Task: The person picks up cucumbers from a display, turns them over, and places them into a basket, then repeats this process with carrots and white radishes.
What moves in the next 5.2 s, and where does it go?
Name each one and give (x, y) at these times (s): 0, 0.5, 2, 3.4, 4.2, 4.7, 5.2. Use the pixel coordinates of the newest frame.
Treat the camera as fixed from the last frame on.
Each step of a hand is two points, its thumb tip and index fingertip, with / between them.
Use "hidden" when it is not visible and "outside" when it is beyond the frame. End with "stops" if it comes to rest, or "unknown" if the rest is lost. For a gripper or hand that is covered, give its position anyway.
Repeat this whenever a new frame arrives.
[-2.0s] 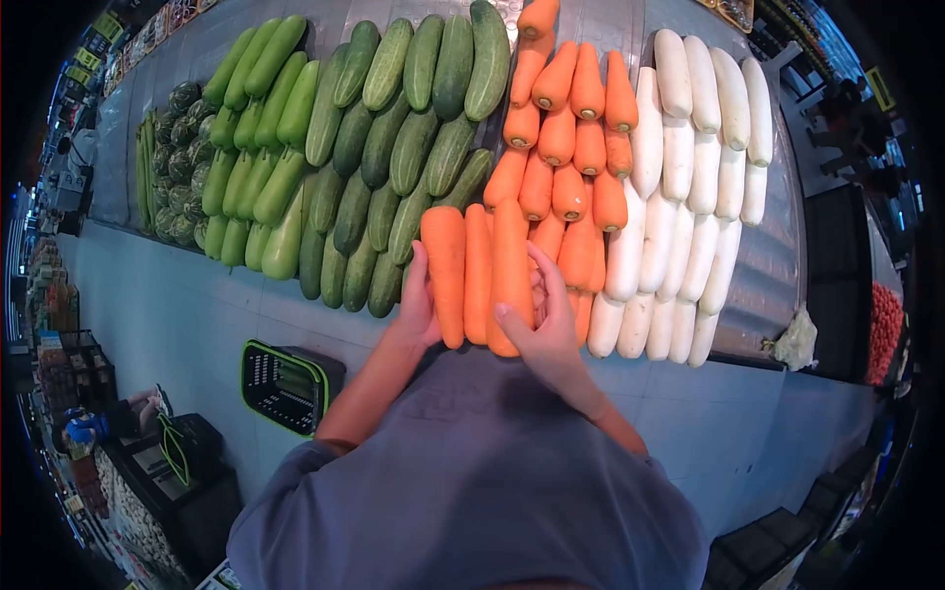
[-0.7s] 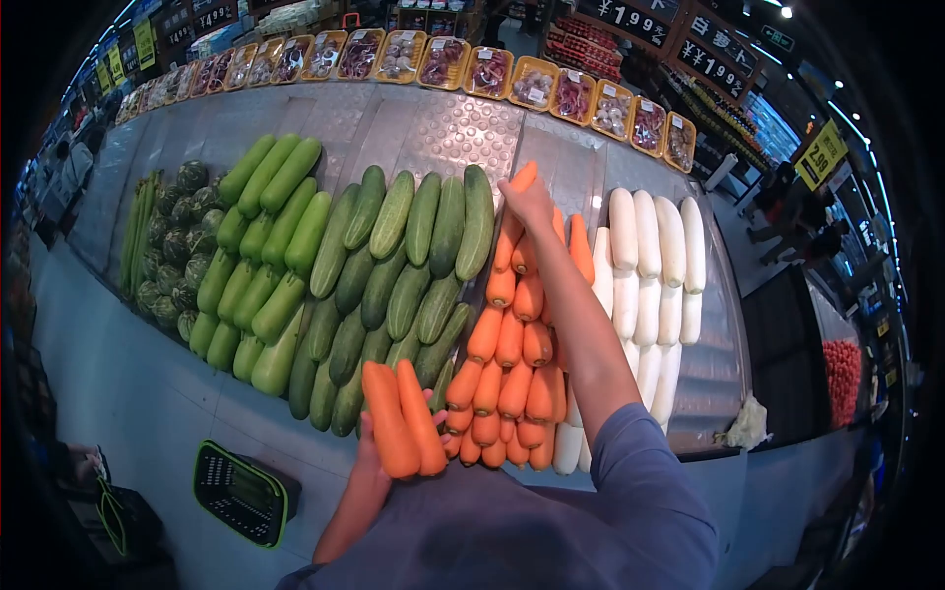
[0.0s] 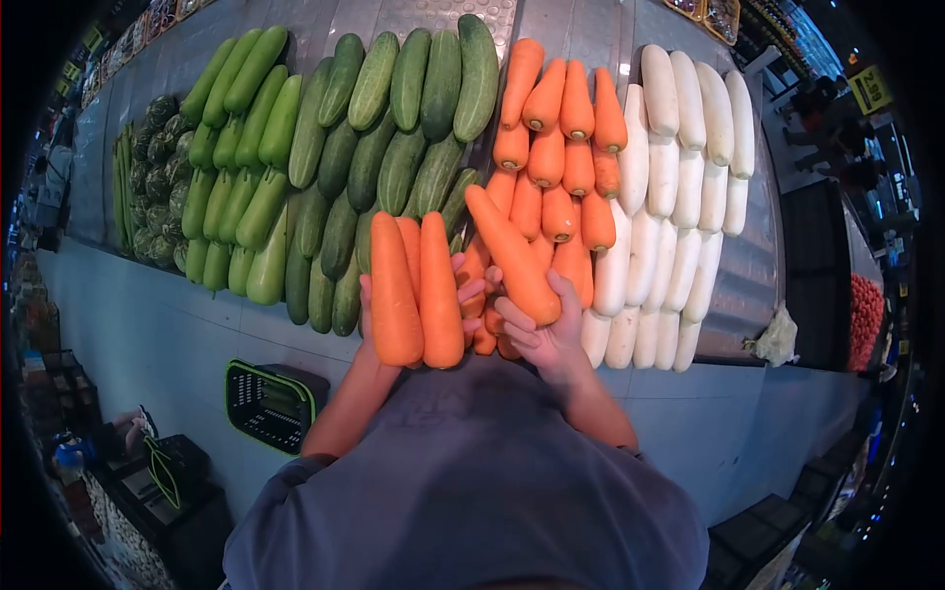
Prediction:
bunch of carrots: (416, 291) (451, 297) (440, 279) (408, 284) (422, 402) (424, 499) (361, 571)
thick orange carrot: (517, 261) (537, 294) (480, 284) (429, 284) (451, 407) (444, 502) (362, 585)
long orange carrot: (608, 111) (608, 111) (608, 111) (508, 279) (510, 359) (487, 448) (383, 540)
left hand: (359, 274)/(444, 237) (388, 275)/(469, 243) (389, 261)/(483, 238) (364, 259)/(452, 243) (373, 410)/(443, 339) (390, 522)/(412, 444) (340, 586)/(341, 535)
right hand: (552, 266)/(501, 264) (565, 292)/(509, 289) (596, 184)/(606, 163) (507, 298)/(509, 260) (533, 361)/(489, 350) (507, 463)/(465, 429) (381, 543)/(360, 539)

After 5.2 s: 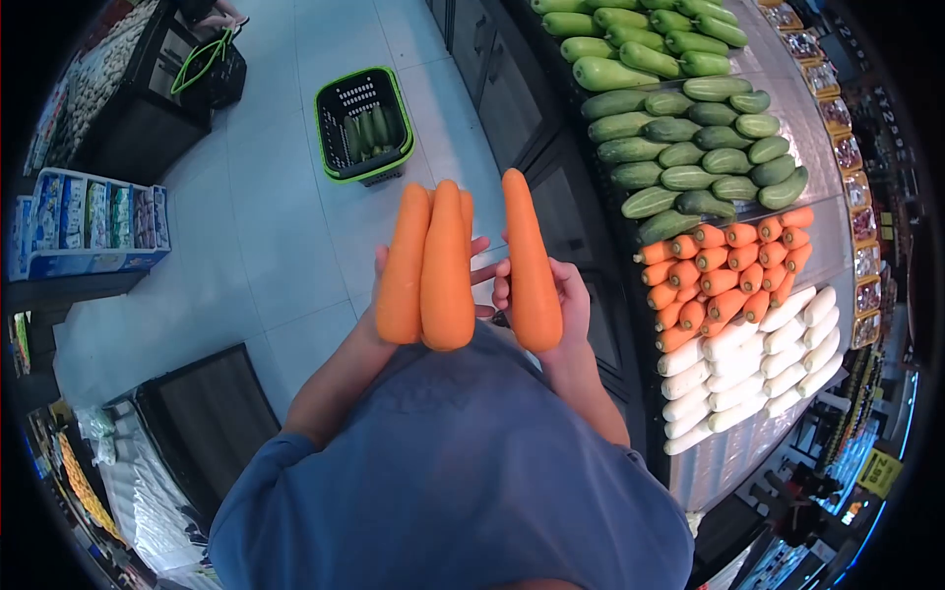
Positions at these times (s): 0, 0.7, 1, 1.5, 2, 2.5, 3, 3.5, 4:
bunch of carrots: (413, 265) (284, 212) (267, 151) (272, 101) (321, 99) (360, 120) (356, 116) stops
thick orange carrot: (447, 267) (311, 207) (288, 148) (271, 98) (318, 90) (363, 116) (358, 115) stops
long orange carrot: (530, 265) (310, 178) (291, 121) (290, 84) (335, 92) (372, 117) (375, 110) (382, 110) (385, 115)
left hand: (366, 245)/(458, 214) (248, 203)/(294, 191) (239, 149)/(277, 143) (249, 80)/(274, 86) (312, 78)/(318, 86) (357, 104)/(355, 110) (357, 106)/(344, 106) (356, 120)/(344, 116) (351, 126)/(342, 122)
right hand: (549, 261)/(508, 237) (285, 189)/(309, 158) (261, 119)/(287, 103) (280, 80)/(296, 79) (331, 79)/(340, 87) (370, 104)/(374, 111) (365, 111)/(374, 104) (370, 115)/(374, 106) (355, 125)/(351, 118)

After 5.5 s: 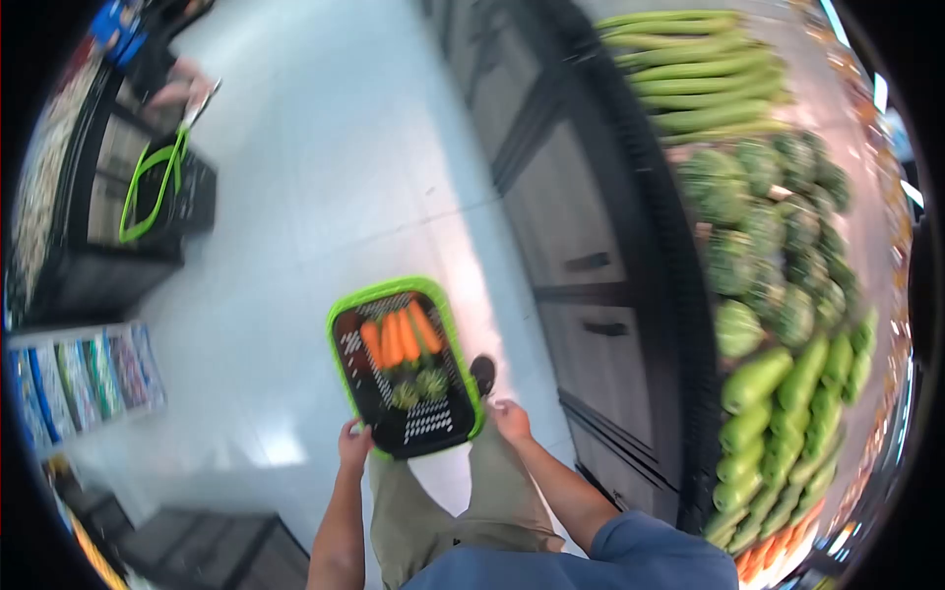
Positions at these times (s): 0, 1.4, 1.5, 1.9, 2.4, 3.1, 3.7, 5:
long white radish: hidden (789, 569) (789, 569) (789, 569) (789, 569) (789, 569) (789, 569) outside
left hand: (371, 428)/(362, 418) (389, 540)/(398, 533) (436, 540)/(438, 536) (569, 581)/(578, 567) outside outside outside outside
right hand: (496, 411)/(497, 404) (512, 581)/(518, 568) outside/(524, 580) outside outside outside outside outside

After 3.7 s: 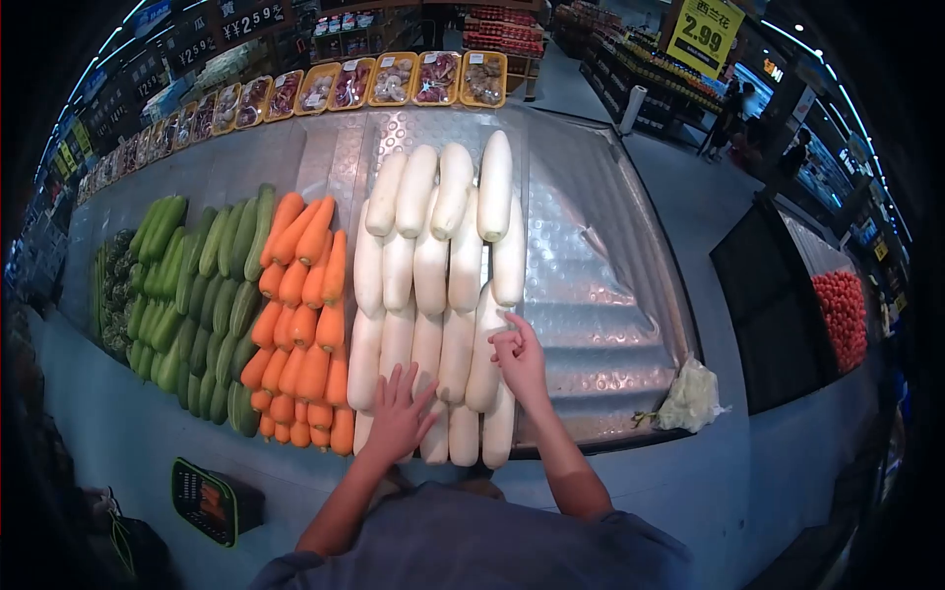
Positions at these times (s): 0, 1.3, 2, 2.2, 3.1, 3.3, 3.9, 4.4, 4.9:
long white radish: (496, 186) (474, 325) (429, 388) (425, 385) (365, 372) (358, 381) (350, 405) (354, 409) (362, 402)
white radish with brown spots: (509, 261) (509, 261) (509, 261) (509, 261) (509, 261) (509, 261) (508, 249) (505, 245) (509, 238)
left hand: (431, 415)/(434, 384) (391, 363)/(378, 304) (371, 371)/(361, 327) (340, 367)/(363, 345) (328, 370)/(370, 344) (319, 372)/(366, 357) (316, 389)/(364, 386) (327, 397)/(361, 387) (346, 408)/(343, 363)
right hand: (497, 338)/(506, 315) (529, 389)/(478, 379) (517, 401)/(495, 383) (490, 413)/(493, 371) (418, 442)/(424, 402) (425, 422)/(425, 379) (490, 298)/(520, 296) (487, 285)/(524, 277) (509, 255)/(501, 262)

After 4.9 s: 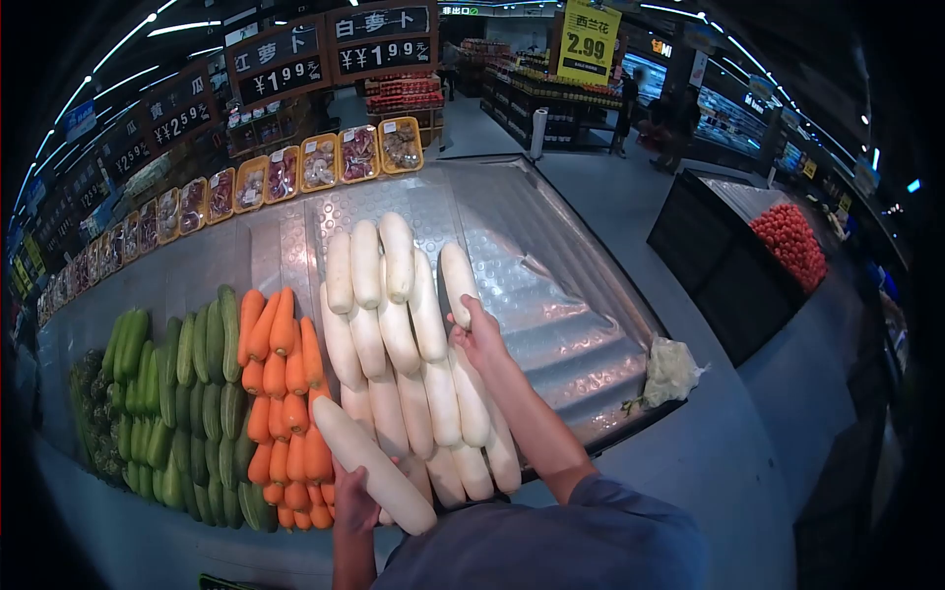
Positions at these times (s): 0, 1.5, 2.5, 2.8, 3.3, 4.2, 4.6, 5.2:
long white radish: (374, 465) (362, 407) (354, 401) (348, 396) (347, 415) (360, 445) (334, 463) (337, 461)
white radish with brown spots: (459, 285) (382, 446) (365, 444) (367, 447) (354, 453) (328, 466) (303, 484) (306, 481)
curved white radish: (397, 257) (397, 257) (397, 257) (397, 257) (397, 257) (397, 257) (395, 251) (430, 272)
left hand: (363, 471)/(346, 434) (330, 446)/(370, 415) (323, 446)/(368, 415) (332, 453)/(378, 413) (308, 456)/(354, 419) (314, 435)/(331, 419) (294, 458)/(305, 443) (292, 458)/(299, 435)
right hand: (464, 299)/(458, 307) (434, 484)/(424, 431) (418, 487)/(405, 436) (368, 454)/(366, 401) (403, 473)/(385, 434) (392, 315)/(406, 286) (383, 286)/(405, 253) (435, 302)/(434, 280)

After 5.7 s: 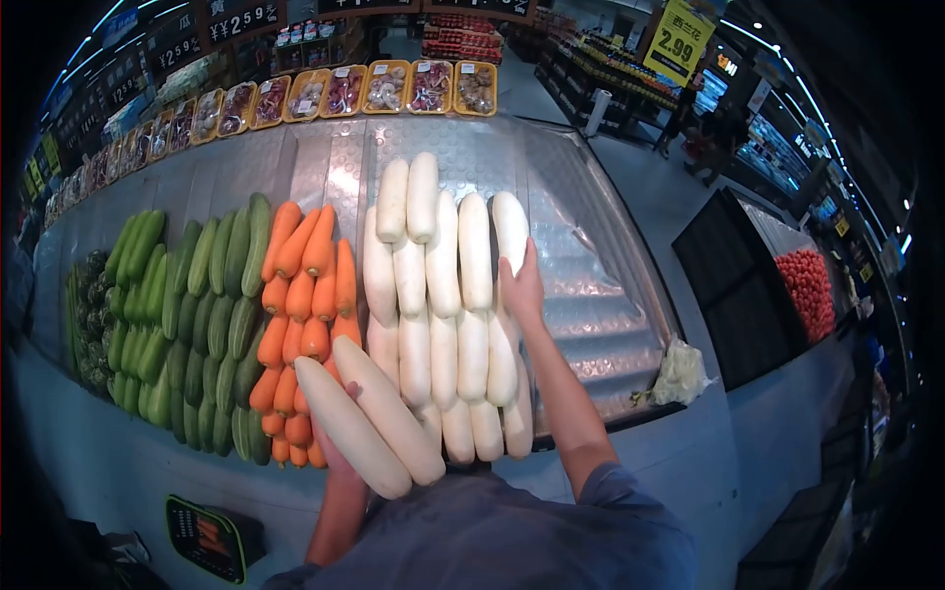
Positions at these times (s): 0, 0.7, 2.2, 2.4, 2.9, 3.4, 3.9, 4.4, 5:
long white radish: (388, 410) (386, 411) (329, 425) (334, 421) (385, 407) (408, 408) (392, 407) (383, 399) (307, 408)
white radish with brown spots: (351, 428) (352, 431) (298, 446) (302, 442) (345, 424) (368, 426) (373, 427) (337, 438) (264, 446)
plump white radish: (422, 196) (422, 196) (427, 191) (439, 208) (456, 378) (463, 375) (426, 408) (377, 435) (309, 446)
left hand: (326, 396)/(358, 376) (323, 408)/(362, 391) (268, 425)/(305, 401) (268, 415)/(300, 388) (323, 392)/(358, 373) (360, 392)/(400, 377) (337, 398)/(382, 377) (318, 411)/(360, 389) (258, 411)/(303, 394)
right hand: (504, 261)/(533, 241) (515, 272)/(525, 257) (423, 203)/(441, 195) (457, 226)/(441, 226) (483, 364)/(433, 387) (454, 406)/(470, 343) (429, 417)/(435, 365) (380, 436)/(379, 389) (372, 216)/(405, 191)

